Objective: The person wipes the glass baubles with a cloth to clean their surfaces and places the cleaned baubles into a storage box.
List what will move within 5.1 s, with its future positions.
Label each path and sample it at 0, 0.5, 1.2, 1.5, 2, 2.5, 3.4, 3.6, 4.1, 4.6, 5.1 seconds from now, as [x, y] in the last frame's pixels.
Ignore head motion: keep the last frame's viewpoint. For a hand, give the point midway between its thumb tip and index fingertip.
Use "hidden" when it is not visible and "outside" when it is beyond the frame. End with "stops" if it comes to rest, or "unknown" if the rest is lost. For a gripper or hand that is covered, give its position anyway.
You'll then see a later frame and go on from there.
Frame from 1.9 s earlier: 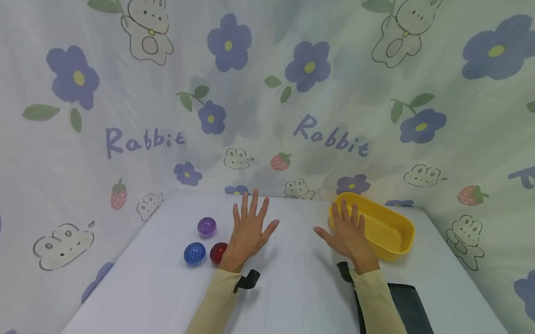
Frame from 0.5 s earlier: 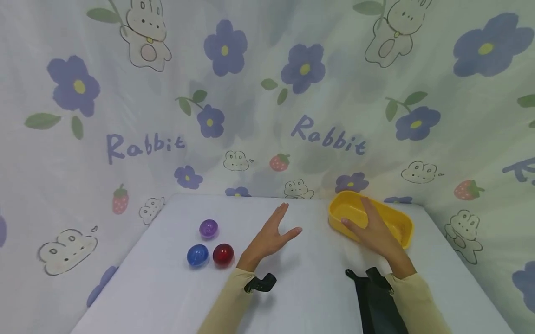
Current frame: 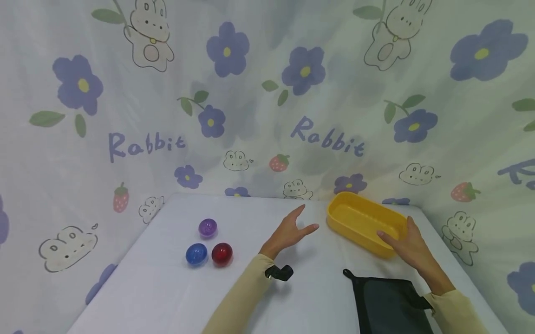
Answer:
yellow plastic storage box: [368, 225] [368, 225] [369, 223] [369, 224] [364, 224] [359, 224] [341, 224] [335, 224] [320, 223] [307, 221] [296, 221]
left hand: [302, 216] [316, 218] [325, 214] [330, 215] [326, 217] [324, 218] [307, 222] [302, 222] [287, 223] [274, 224] [262, 224]
right hand: [388, 225] [397, 236] [378, 239] [377, 237] [379, 240] [374, 239] [356, 238] [350, 237] [335, 234] [323, 231] [311, 229]

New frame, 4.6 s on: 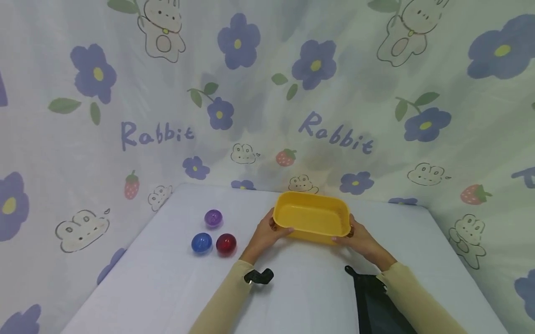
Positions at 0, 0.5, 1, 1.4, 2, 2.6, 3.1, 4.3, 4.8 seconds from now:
yellow plastic storage box: [312, 217] [300, 216] [294, 214] stops
dark gray cloth: [382, 309] [382, 309] [382, 309] [382, 309] [382, 309] [382, 309] [382, 309] [385, 301] [382, 294]
left hand: [279, 218] [266, 218] [261, 216] [261, 216] [260, 215] [261, 214] [260, 215] [252, 210] [216, 209]
right hand: [327, 227] [315, 224] [312, 220] [310, 221] [335, 227] [395, 254] [412, 298] [408, 295] [408, 294]

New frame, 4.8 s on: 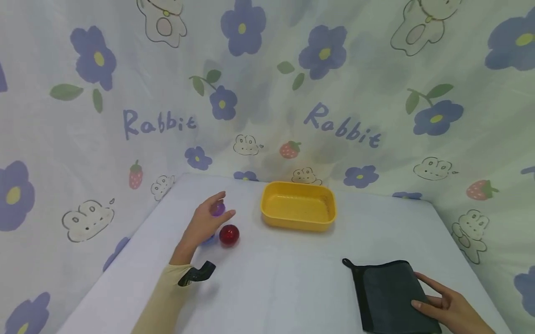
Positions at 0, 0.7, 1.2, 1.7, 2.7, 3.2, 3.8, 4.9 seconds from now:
dark gray cloth: [394, 298] [393, 297] [390, 301] [388, 289] [364, 248] [341, 223] [324, 213] [316, 206]
blue glass bauble: [209, 238] [209, 238] [206, 235] [207, 232] [256, 212] [285, 208] [305, 215] hidden
left hand: [220, 203] [194, 231] [198, 235] [199, 230] [249, 210] [278, 208] [299, 215] [298, 214]
right hand: [411, 290] [407, 283] [398, 281] [385, 265] [362, 227] [339, 205] [313, 206] [301, 215]

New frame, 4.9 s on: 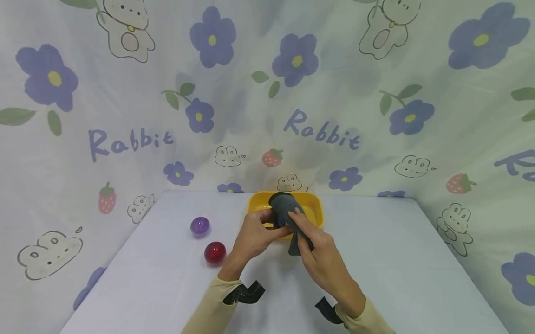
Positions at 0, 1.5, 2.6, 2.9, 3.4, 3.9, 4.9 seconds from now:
dark gray cloth: [290, 218] [300, 235] [305, 236] [306, 240] [303, 239] [300, 240] [302, 227]
blue glass bauble: hidden [288, 220] [294, 230] [297, 230] [294, 225] [288, 218] [293, 228]
left hand: [281, 223] [282, 218] [291, 230] [293, 232] [289, 225] [283, 217] [291, 230]
right hand: [284, 225] [296, 219] [296, 222] [301, 220] [301, 219] [299, 220] [296, 223]

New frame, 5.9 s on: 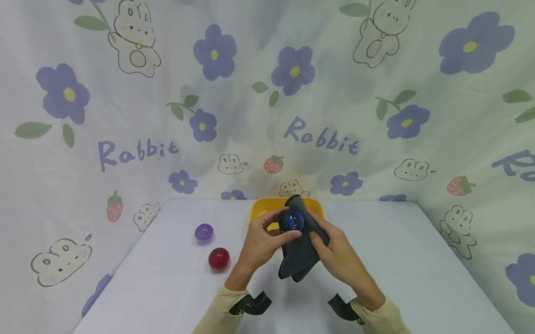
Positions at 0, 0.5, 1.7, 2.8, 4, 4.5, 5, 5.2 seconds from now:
blue glass bauble: [292, 222] [289, 222] [298, 233] [291, 222] [301, 233] [297, 227] stops
left hand: [286, 222] [283, 222] [293, 232] [285, 221] [296, 232] [292, 226] [288, 224] [287, 225]

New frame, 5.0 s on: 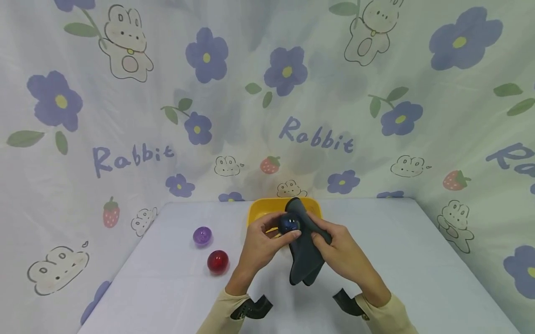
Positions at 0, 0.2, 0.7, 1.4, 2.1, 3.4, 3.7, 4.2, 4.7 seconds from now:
dark gray cloth: [307, 243] [308, 242] [304, 231] [310, 245] [304, 246] [303, 231] [304, 230] [308, 242] [302, 243]
blue glass bauble: [289, 225] [290, 226] [295, 232] [298, 235] [290, 226] [290, 227] [295, 232] [296, 232] [287, 223]
left hand: [284, 224] [283, 225] [292, 233] [293, 234] [284, 224] [287, 227] [291, 232] [291, 233] [281, 223]

